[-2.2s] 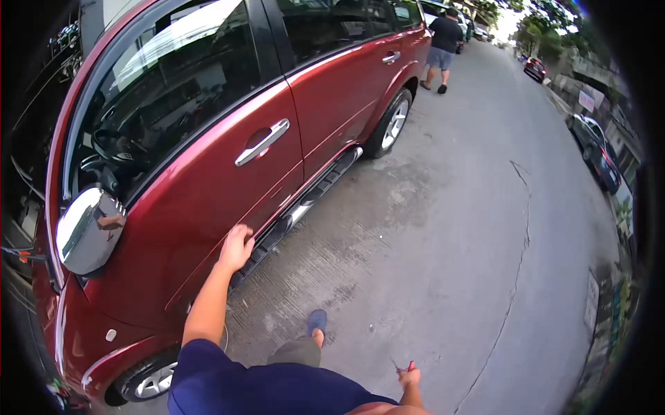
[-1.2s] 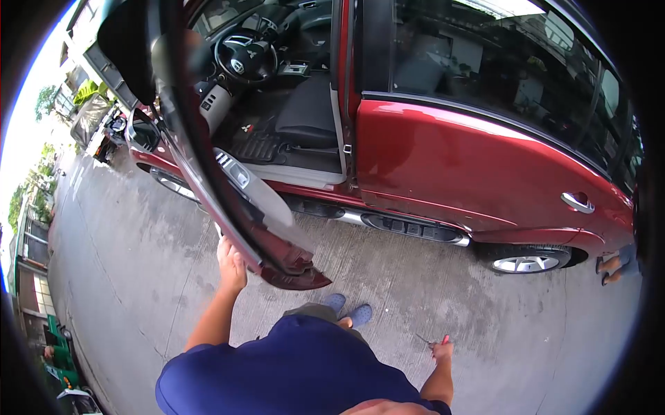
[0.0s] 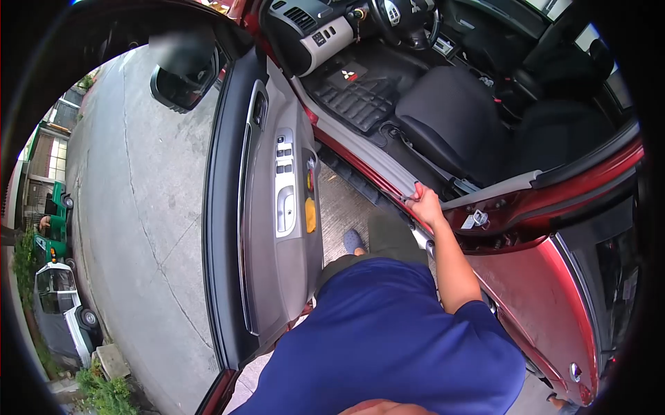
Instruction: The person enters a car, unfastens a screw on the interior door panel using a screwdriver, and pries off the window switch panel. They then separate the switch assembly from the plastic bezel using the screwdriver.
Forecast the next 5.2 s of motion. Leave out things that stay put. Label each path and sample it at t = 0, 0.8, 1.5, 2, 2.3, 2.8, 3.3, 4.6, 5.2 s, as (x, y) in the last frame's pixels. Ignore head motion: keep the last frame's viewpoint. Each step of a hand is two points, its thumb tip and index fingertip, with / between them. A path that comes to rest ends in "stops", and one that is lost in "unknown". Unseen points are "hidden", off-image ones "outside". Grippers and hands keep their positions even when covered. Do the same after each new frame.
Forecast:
red car door with gray inner panel: (260, 187) (256, 164) (261, 185) (261, 185) (261, 185) (261, 185) (262, 187) (274, 195) (291, 153)
screwdriver with clear and red handle: (416, 194) (369, 71) (414, 74) hidden hidden hidden (375, 87) (489, 26) (489, 73)
left hand: (270, 308)/(276, 305) (306, 208)/(302, 197) (369, 149)/(366, 145) (386, 142)/(386, 146) (391, 158)/(391, 162) (420, 214)/(424, 212) (303, 194)/(290, 207) (307, 187)/(281, 214) (339, 148)/(315, 177)
right hand: (408, 201)/(416, 196) (378, 76)/(385, 66) (424, 79)/(423, 76) (455, 92)/(455, 86) (450, 96)/(448, 88) (447, 90)/(442, 80) (381, 99)/(372, 97) (497, 4)/(490, 8) (468, 67)/(476, 72)

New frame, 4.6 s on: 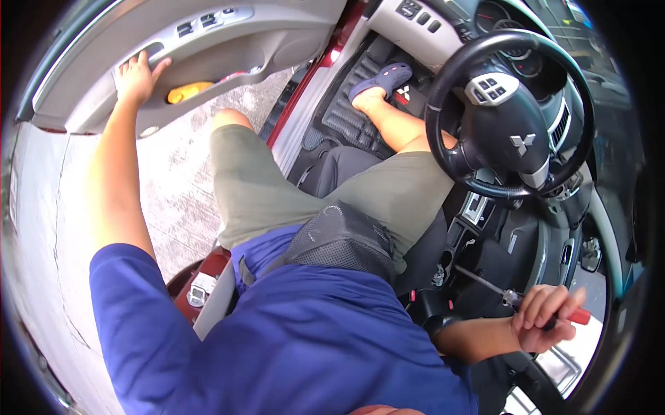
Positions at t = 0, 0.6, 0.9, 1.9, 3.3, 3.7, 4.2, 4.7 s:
red car door with gray inner panel: (161, 36) (179, 20) (189, 24) (179, 38) (197, 37) (195, 21) (182, 44) (185, 50)
screwdriver with clear and red handle: (522, 302) (445, 283) (446, 262) (437, 272) (439, 262) (438, 261) (445, 259) (474, 232)
left hand: (172, 61)/(142, 54) (204, 65)/(167, 59) (216, 69)/(182, 55) (222, 81)/(179, 75) (232, 84)/(181, 81) (231, 85)/(181, 72) (232, 97)/(198, 85) (227, 86)/(198, 80)
right hand: (571, 326)/(560, 307) (447, 251)/(443, 263) (439, 232)/(442, 247) (441, 227)/(434, 241) (440, 225)/(434, 241) (444, 227)/(435, 242) (451, 224)/(442, 239) (458, 232)/(464, 233)

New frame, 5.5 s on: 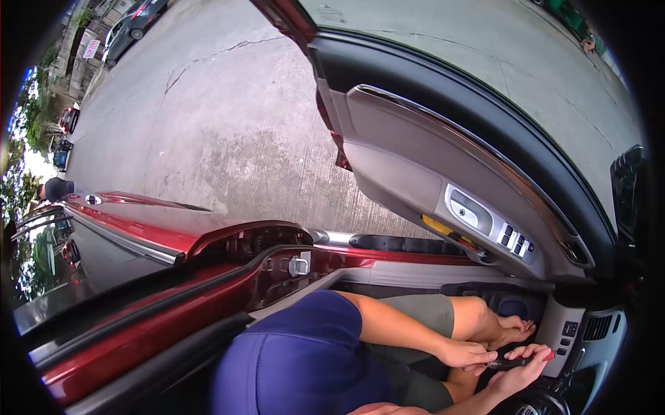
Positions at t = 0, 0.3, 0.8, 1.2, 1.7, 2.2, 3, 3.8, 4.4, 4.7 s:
red car door with gray inner panel: (483, 187) (483, 187) (493, 194) (490, 219) (484, 233) (484, 233) (480, 234) (480, 292) (489, 298) (489, 298)
screwdriver with clear and red handle: (509, 363) (505, 368) (450, 368) (457, 353) (447, 409) (463, 406) (504, 396) (503, 347) (496, 330) (495, 326)
small metal screw: (462, 212) (462, 212) (462, 212) (462, 212) (462, 212) (462, 212) (462, 212) (462, 212) (454, 274) (454, 273)
left hand: (476, 396)/(479, 386) (508, 323)/(512, 303) (483, 251)/(480, 241) (472, 271)/(471, 266) (479, 325)/(486, 311) (477, 344)/(491, 321) (482, 320)/(494, 294) (466, 359)/(487, 341) stops
right hand: (551, 351)/(536, 351) (550, 354)/(538, 353) (472, 359)/(460, 360) (458, 347)/(459, 350) (447, 404)/(452, 402) outside (525, 407)/(530, 405) (517, 350)/(528, 356) (507, 328)/(516, 337) (504, 322)/(514, 332)

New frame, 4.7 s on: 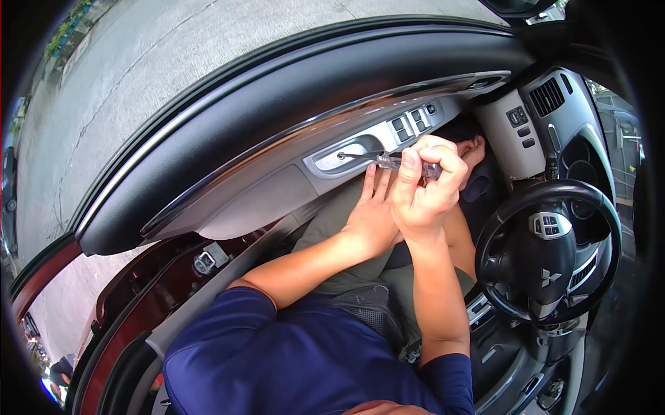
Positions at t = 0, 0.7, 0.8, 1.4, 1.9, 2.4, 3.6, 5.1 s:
screwdriver with clear and red handle: (393, 161) (379, 154) (370, 149) hidden hidden hidden hidden hidden
left hand: (418, 216)/(425, 190) (418, 214)/(427, 193) (417, 213)/(426, 193) (356, 161)/(351, 151) (359, 152)/(354, 141) (357, 153)/(353, 140) (354, 153)/(349, 142) (350, 166)/(346, 156)
right hand: (401, 149)/(425, 149) (389, 159)/(399, 150) (380, 158)/(393, 148) (379, 160)/(393, 146) (381, 173)/(391, 145) (380, 182)/(375, 160) (382, 188)/(375, 170) (394, 180)/(389, 151)

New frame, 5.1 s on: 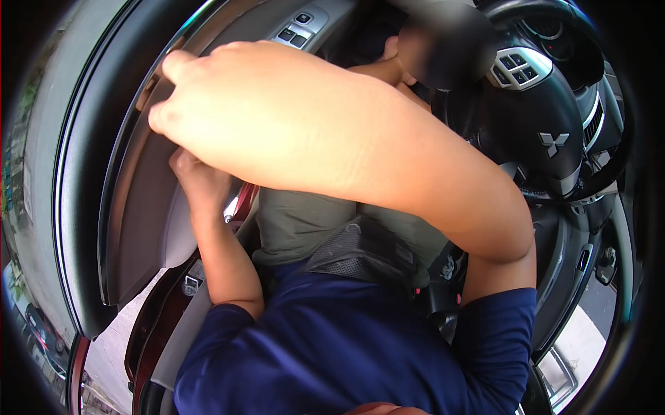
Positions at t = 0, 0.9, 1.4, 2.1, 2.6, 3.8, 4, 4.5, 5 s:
screwdriver with clear and red handle: hidden hidden (227, 101) (377, 133) (406, 193) (341, 96) (304, 69) (298, 53) (302, 55)
left hand: (227, 134)/(218, 129) (231, 131)/(220, 122) (229, 129)/(230, 123) (242, 120)/(246, 110) (245, 116)/(243, 115) (211, 141)/(216, 124) (214, 144)/(220, 134) (240, 146)/(232, 132) (245, 140)/(237, 125)
right hand: (221, 136)/(200, 112) (215, 123)/(199, 96) (232, 104)/(232, 76) (414, 162)/(413, 164) (431, 213)/(433, 211) (393, 94)/(402, 69) (335, 58)/(352, 35) (317, 36)/(328, 24) (311, 43)/(328, 30)

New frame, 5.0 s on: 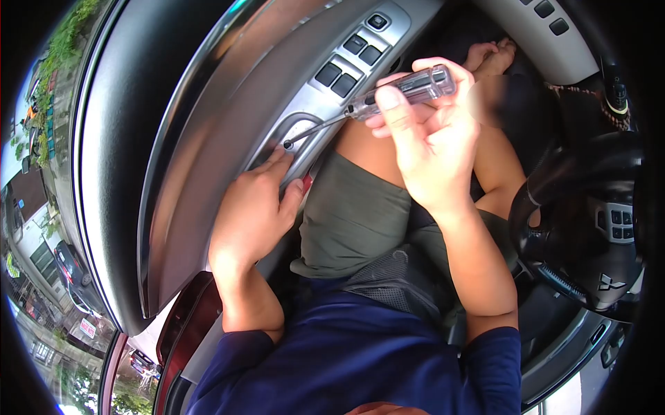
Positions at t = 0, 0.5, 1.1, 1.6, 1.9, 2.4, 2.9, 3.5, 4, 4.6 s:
screwdriver with clear and red handle: (372, 104) (363, 86) (371, 85) (358, 89) (380, 89) (432, 145) (451, 228) (471, 308) (529, 297) hidden
small metal screw: (287, 144) (288, 144) (290, 145) (289, 146) (290, 144) (290, 144) (289, 145) (396, 236) hidden hidden
left hand: (294, 182)/(287, 156) (295, 179)/(287, 157) (294, 180)/(287, 154) (307, 177)/(288, 156) (310, 179)/(289, 158) (311, 173)/(287, 162) (297, 186)/(289, 174) (412, 304)/(409, 312) (450, 281)/(458, 289) (326, 201)/(301, 174)
right hand: (387, 90)/(413, 64) (356, 69)/(382, 48) (367, 58)/(375, 55) (348, 70)/(363, 64) (387, 67)/(390, 63) (453, 135)/(453, 120) (419, 240)/(425, 231) (429, 315)/(432, 303) (519, 304)/(520, 301) (528, 296)/(528, 292)

